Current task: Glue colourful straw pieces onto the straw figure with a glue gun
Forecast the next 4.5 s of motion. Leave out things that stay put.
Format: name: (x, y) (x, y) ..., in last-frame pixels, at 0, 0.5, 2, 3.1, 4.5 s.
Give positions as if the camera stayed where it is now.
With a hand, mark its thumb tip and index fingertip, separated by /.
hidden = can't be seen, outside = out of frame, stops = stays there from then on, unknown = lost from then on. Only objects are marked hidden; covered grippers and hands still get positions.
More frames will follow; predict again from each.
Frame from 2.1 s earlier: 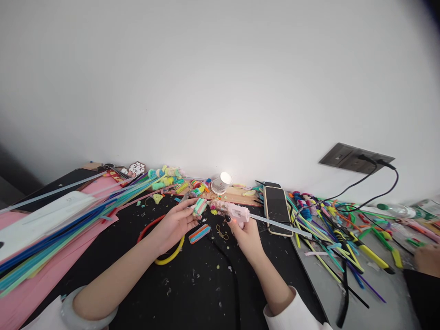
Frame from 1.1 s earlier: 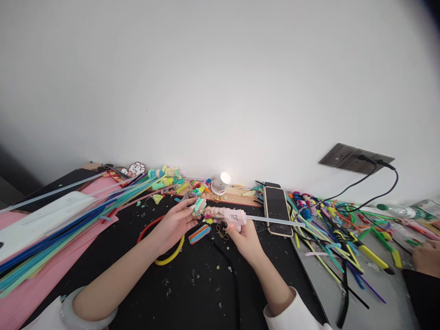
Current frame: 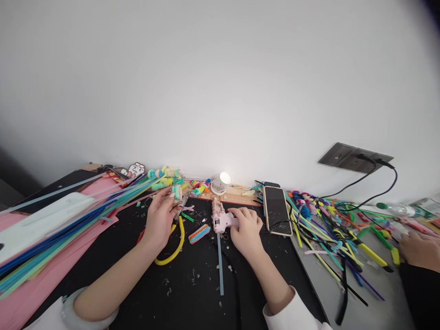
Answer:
pink hot glue gun: (221, 218) (220, 209) stops
green and pastel striped straw figure: (177, 192) (178, 191) (185, 194) (205, 213) (210, 218)
short green straw piece: (187, 217) (187, 217) (209, 212) (213, 210) (210, 215)
left hand: (176, 192)/(173, 188) (178, 192)/(174, 187) (184, 193)/(183, 188) (207, 216)/(204, 206) (208, 222)/(207, 213)
right hand: (237, 228)/(228, 211) (198, 238)/(192, 223) (218, 215)/(205, 208) (225, 217)/(221, 220) (222, 217)/(220, 220)

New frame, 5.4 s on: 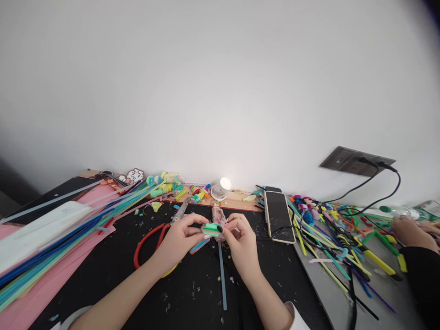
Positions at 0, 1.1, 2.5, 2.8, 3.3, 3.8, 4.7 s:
green and pastel striped straw figure: (210, 229) (179, 198) (174, 195) (174, 195) (171, 194) (170, 195) (194, 205)
short green straw piece: (210, 226) (179, 197) (174, 195) (174, 195) (171, 194) (170, 195) (194, 205)
left hand: (208, 235)/(208, 225) (181, 202)/(174, 195) (177, 201)/(169, 194) (176, 200)/(168, 194) (174, 199)/(166, 193) (172, 199)/(165, 192) (194, 209)/(191, 202)
right hand: (222, 226)/(224, 233) (231, 222)/(227, 232) (196, 214)/(193, 215) (198, 211)/(193, 213) (211, 216)/(201, 220) (200, 224)/(203, 227) (217, 215)/(212, 213)

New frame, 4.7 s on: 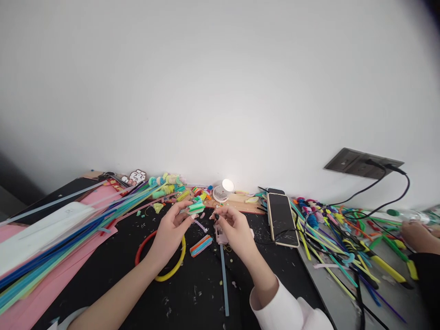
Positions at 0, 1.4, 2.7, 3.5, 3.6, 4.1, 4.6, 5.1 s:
green and pastel striped straw figure: (196, 207) (201, 212) (207, 220) (208, 221) (208, 222) (208, 221) (203, 213) (204, 217)
left hand: (196, 212)/(193, 204) (200, 215)/(198, 209) (206, 222)/(204, 215) (208, 226)/(206, 217) (209, 228)/(207, 219) (205, 224)/(205, 218) (201, 217)/(199, 212) (203, 220)/(200, 216)
right hand: (219, 217)/(215, 215) (223, 218)/(216, 217) (222, 218)/(213, 217) (220, 219)/(215, 226) (219, 220)/(214, 226) (217, 222)/(214, 214) (222, 216)/(219, 210) (211, 220)/(209, 216)

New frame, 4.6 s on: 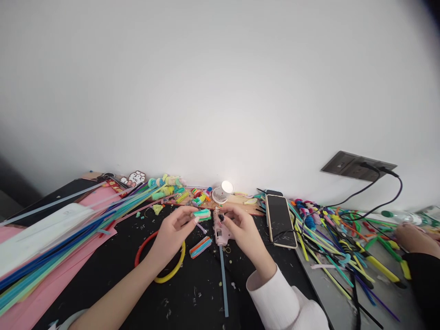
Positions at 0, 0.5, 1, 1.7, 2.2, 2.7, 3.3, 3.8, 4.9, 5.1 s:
pink hot glue gun: (221, 231) (221, 231) (221, 231) (221, 231) (221, 231) (222, 235) (229, 225) (232, 224) (238, 227) (238, 227)
green and pastel striped straw figure: (202, 214) (204, 219) (198, 225) (198, 225) (198, 225) (198, 225) (198, 225) (198, 225) (197, 212) (198, 216)
scissors with red and yellow handles: (163, 251) (163, 251) (163, 251) (163, 251) (163, 251) (163, 253) (156, 251) stops
left hand: (201, 218)/(199, 214) (203, 222)/(200, 217) (197, 216)/(200, 214) (283, 276)/(251, 294) unknown
right hand: (222, 217)/(218, 212) (211, 222)/(209, 217) (240, 187)/(238, 194) (254, 163)/(257, 161) (263, 163)/(261, 167) (240, 238)/(232, 224) (240, 235)/(232, 220) (239, 234)/(232, 220) (235, 234)/(229, 234) (233, 235)/(228, 235)

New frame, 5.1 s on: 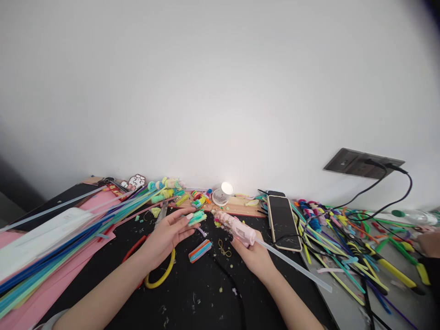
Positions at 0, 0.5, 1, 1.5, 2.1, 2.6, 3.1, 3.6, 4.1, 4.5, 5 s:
pink hot glue gun: (237, 228) (235, 231) (234, 233) (235, 232) (231, 237) (230, 237) (233, 233) (232, 237) (234, 233) (232, 237) (235, 232)
left hand: (191, 215)/(195, 209) (192, 216)/(195, 210) (189, 213)/(192, 210) (187, 213)/(189, 213) (195, 219)/(193, 220) (198, 220)/(196, 220) (200, 223)/(197, 218) stops
right hand: (234, 237)/(228, 238) (232, 240)/(227, 244) (231, 242)/(227, 245) (231, 241)/(226, 243) (230, 247)/(233, 254) (228, 245)/(232, 253) (231, 242)/(227, 246) (229, 246)/(223, 249) (231, 243)/(226, 247) (229, 247)/(226, 252) (231, 241)/(226, 245)

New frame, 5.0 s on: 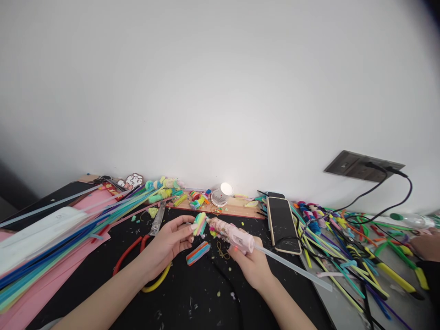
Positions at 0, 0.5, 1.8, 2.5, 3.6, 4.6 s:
pink hot glue gun: (234, 235) (227, 231) (223, 226) stops
green and pastel striped straw figure: (199, 224) (181, 205) (219, 246) (222, 240) (218, 246) (217, 248)
short light blue straw piece: hidden (187, 220) hidden (185, 216) (215, 248) (217, 251)
left hand: (200, 225)/(196, 221) (180, 209)/(175, 205) (193, 220)/(192, 225) (179, 219)/(180, 221) (206, 245)/(210, 252) (212, 245)/(217, 242)
right hand: (229, 244)/(224, 248) (237, 243)/(230, 225) (224, 254)/(218, 244) (225, 248)/(221, 238) (220, 250)/(216, 243) (219, 253)/(215, 245)

